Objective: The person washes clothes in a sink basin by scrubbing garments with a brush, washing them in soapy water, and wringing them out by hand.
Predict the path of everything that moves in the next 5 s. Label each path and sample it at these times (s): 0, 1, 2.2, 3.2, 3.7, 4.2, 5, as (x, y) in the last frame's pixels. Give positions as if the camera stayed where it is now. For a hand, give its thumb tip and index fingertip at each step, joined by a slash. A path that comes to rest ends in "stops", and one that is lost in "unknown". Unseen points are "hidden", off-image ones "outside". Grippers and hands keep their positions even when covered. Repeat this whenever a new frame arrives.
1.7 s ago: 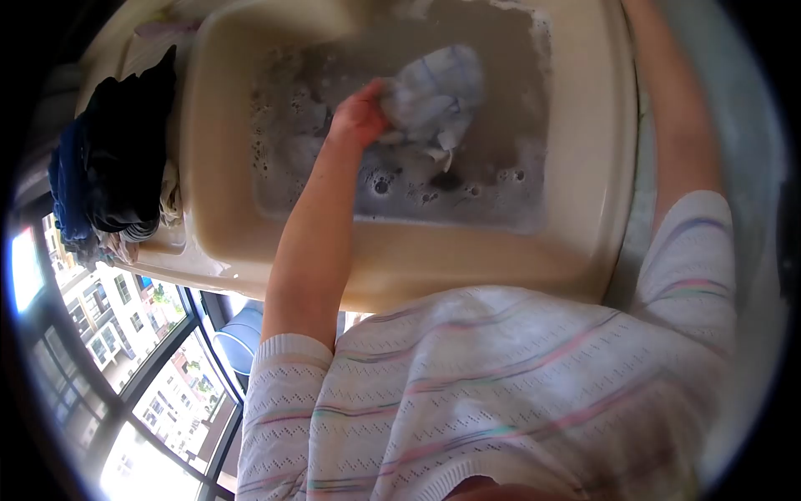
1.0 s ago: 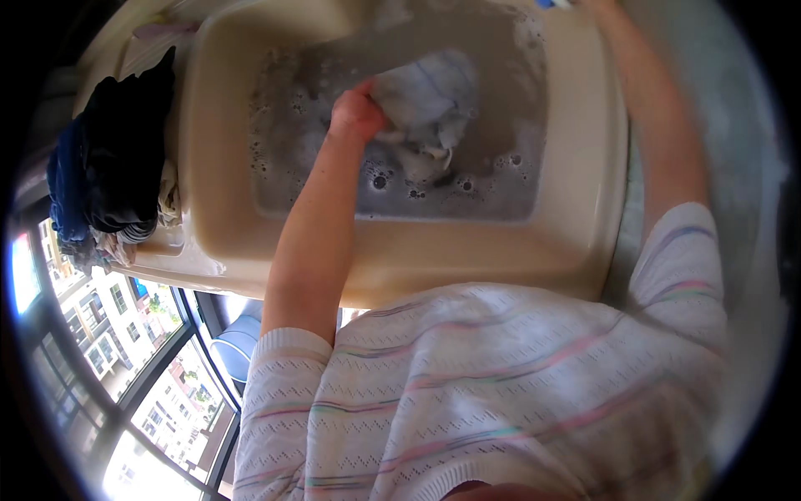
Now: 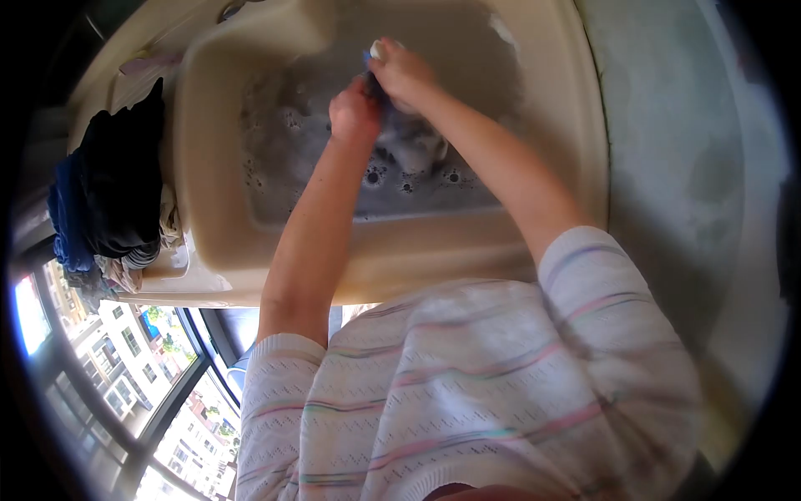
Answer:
white towel with blue stripes: (411, 135) (400, 97) (399, 59) (353, 97) (392, 100) (407, 102) (278, 15)
blue and white scrub brush: (376, 65) (449, 68) outside stops
left hand: (357, 79)/(370, 73) (360, 68)/(379, 63) (415, 96)/(410, 91) (349, 90)/(352, 84) (340, 86)/(345, 86) (400, 46)/(390, 28) unknown
right hand: (370, 67)/(380, 44) (422, 52)/(427, 28) (385, 18)/(386, 26) (351, 89)/(353, 77) (424, 85)/(426, 78) (385, 30)/(384, 28) (399, 85)/(378, 75)

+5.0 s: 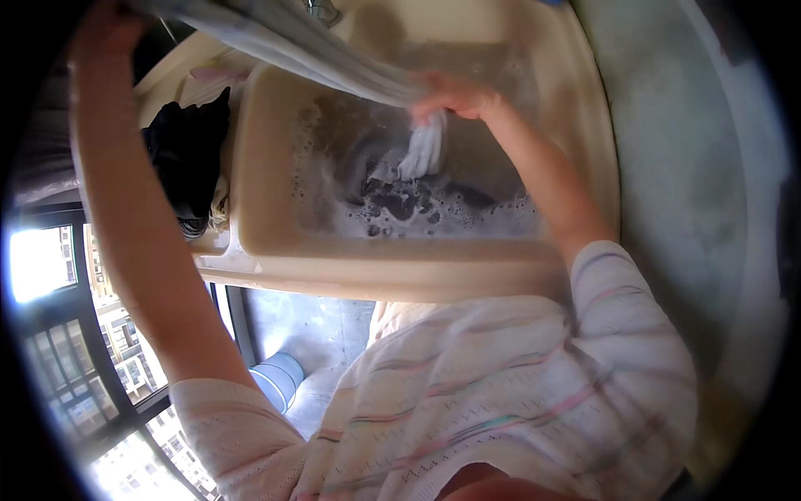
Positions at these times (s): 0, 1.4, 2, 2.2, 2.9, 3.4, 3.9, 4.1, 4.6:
white towel with blue stripes: (319, 56) (404, 137) (380, 141) (375, 172) (384, 108) (403, 97) (394, 114) (385, 112) (409, 119)
right hand: (417, 115)/(402, 107) (427, 137)/(420, 117) (352, 160)/(325, 154) (371, 236)/(351, 236) (384, 95)/(365, 95) (401, 44)/(387, 52) (406, 52)/(396, 65) (423, 45)/(382, 46) (385, 98)/(388, 88)

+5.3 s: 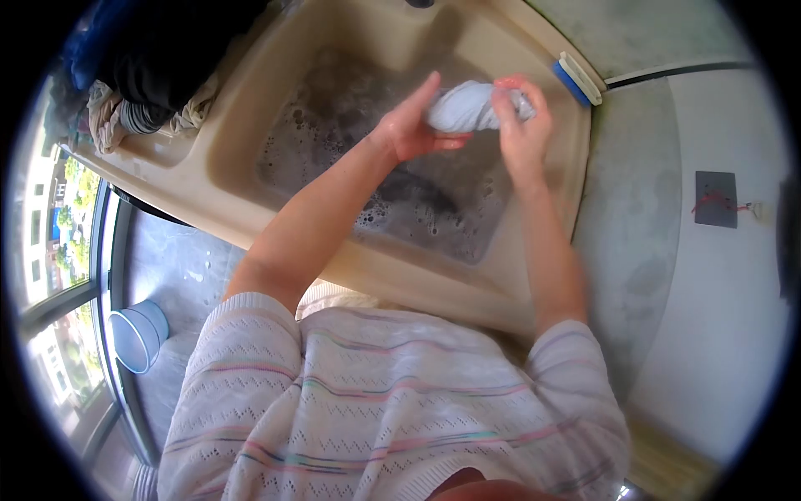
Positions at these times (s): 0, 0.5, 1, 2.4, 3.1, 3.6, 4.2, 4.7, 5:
white towel with blue stripes: (473, 108) (492, 141) (448, 164) (489, 175) (452, 134) (162, 264) (144, 341) (150, 317) (164, 335)
left hand: (442, 81)/(456, 101) (486, 149)/(494, 134) (495, 218)/(498, 211) (484, 175)/(497, 147) (460, 105)/(450, 53) (142, 294)/(150, 267) (131, 335)/(127, 319) (146, 341)/(140, 319) (143, 336)/(157, 324)
right hand: (494, 94)/(500, 85) (480, 128)/(457, 124) (423, 151)/(423, 159) (445, 108)/(441, 121) (476, 127)/(475, 103) (205, 216)/(183, 192) (143, 311)/(135, 298) (120, 297)/(121, 299) (144, 301)/(163, 293)

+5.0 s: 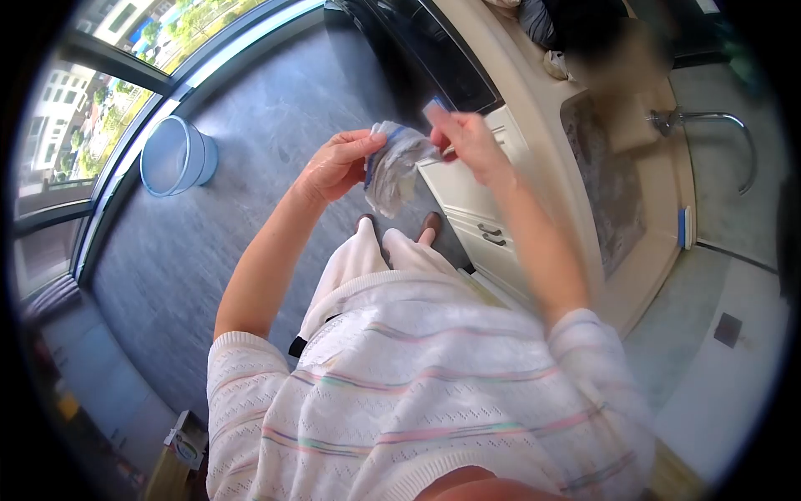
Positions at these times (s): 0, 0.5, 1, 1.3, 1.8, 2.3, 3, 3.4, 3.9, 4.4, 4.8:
white towel with blue stripes: (396, 163) (377, 161) (349, 106) (347, 141) (327, 107) (274, 133) (248, 126) outside outside outside outside
left hand: (384, 140)/(399, 147) (377, 154)/(381, 151) (215, 100)/(230, 90) (299, 171)/(296, 182) (244, 142)/(261, 146) (146, 137)/(164, 135) (143, 126)/(156, 130) outside outside outside unknown
right hand: (425, 117)/(425, 132) (399, 143)/(387, 152) (473, 63)/(457, 60) (405, 137)/(399, 139) (399, 83)/(382, 91) (390, 2)/(369, 15) (333, 100)/(340, 87) outside outside outside outside

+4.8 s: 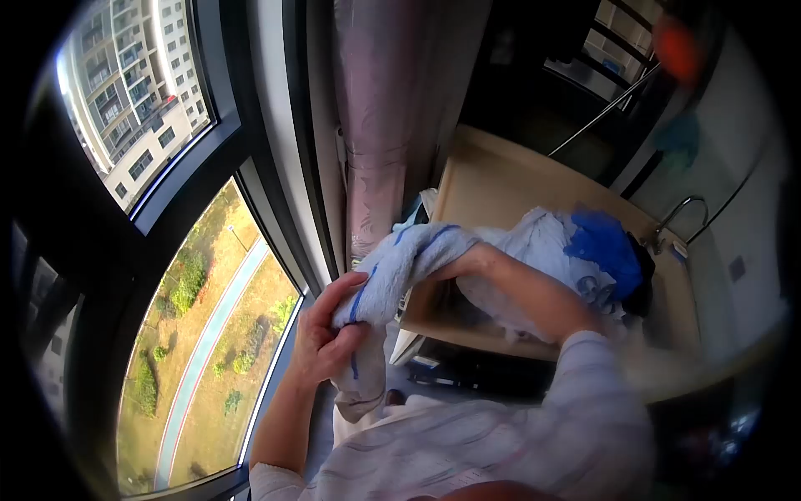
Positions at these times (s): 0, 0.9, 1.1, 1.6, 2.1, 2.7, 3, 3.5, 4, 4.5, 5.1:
white towel with blue stripes: (388, 282) (598, 328) (631, 327) (616, 163) (572, 13) (570, 30) (563, 31) (569, 25) (562, 30) (558, 40) (558, 40)
left hand: (361, 331)/(361, 275) (442, 203)/(452, 197) (457, 187)/(463, 182) (466, 182)/(470, 171) (466, 182)/(470, 171) (466, 182)/(470, 172) (466, 180)/(470, 170) (466, 182)/(469, 172) (466, 181)/(469, 171) (466, 182)/(470, 172) (460, 188)/(463, 171)
right hand: (404, 281)/(386, 261) (617, 314)/(628, 308) (617, 321)/(627, 318) (586, 137)/(600, 126) outside (579, 20)/(584, 14) (590, 34)/(595, 35) outside outside (545, 12)/(547, 9) (647, 324)/(654, 301)

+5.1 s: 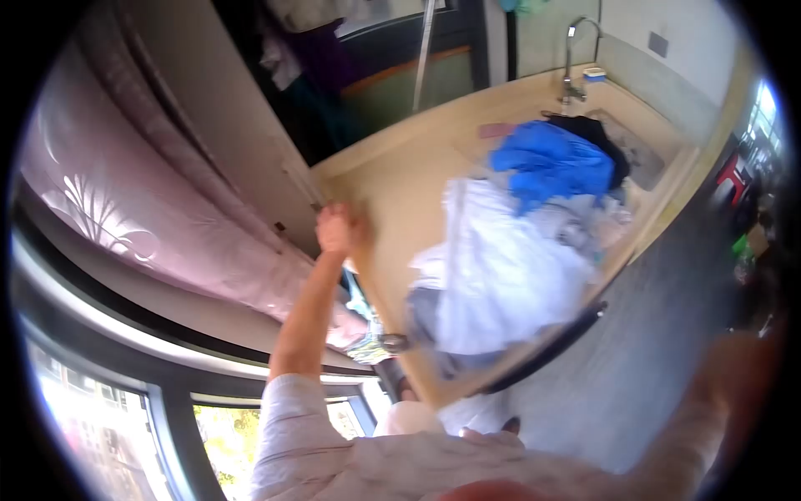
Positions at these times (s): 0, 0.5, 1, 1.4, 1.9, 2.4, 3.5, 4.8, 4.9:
dark gray garment: hidden hidden hidden hidden hidden (627, 164) (601, 146) (613, 163) (612, 158)
left hand: (355, 224)/(343, 206) (406, 170)/(402, 145) (588, 68)/(590, 55) (653, 89)/(654, 81) (612, 159)/(605, 152) (615, 161)/(611, 160) (588, 140)/(583, 151) (597, 146)/(585, 147) (603, 152)/(592, 154)

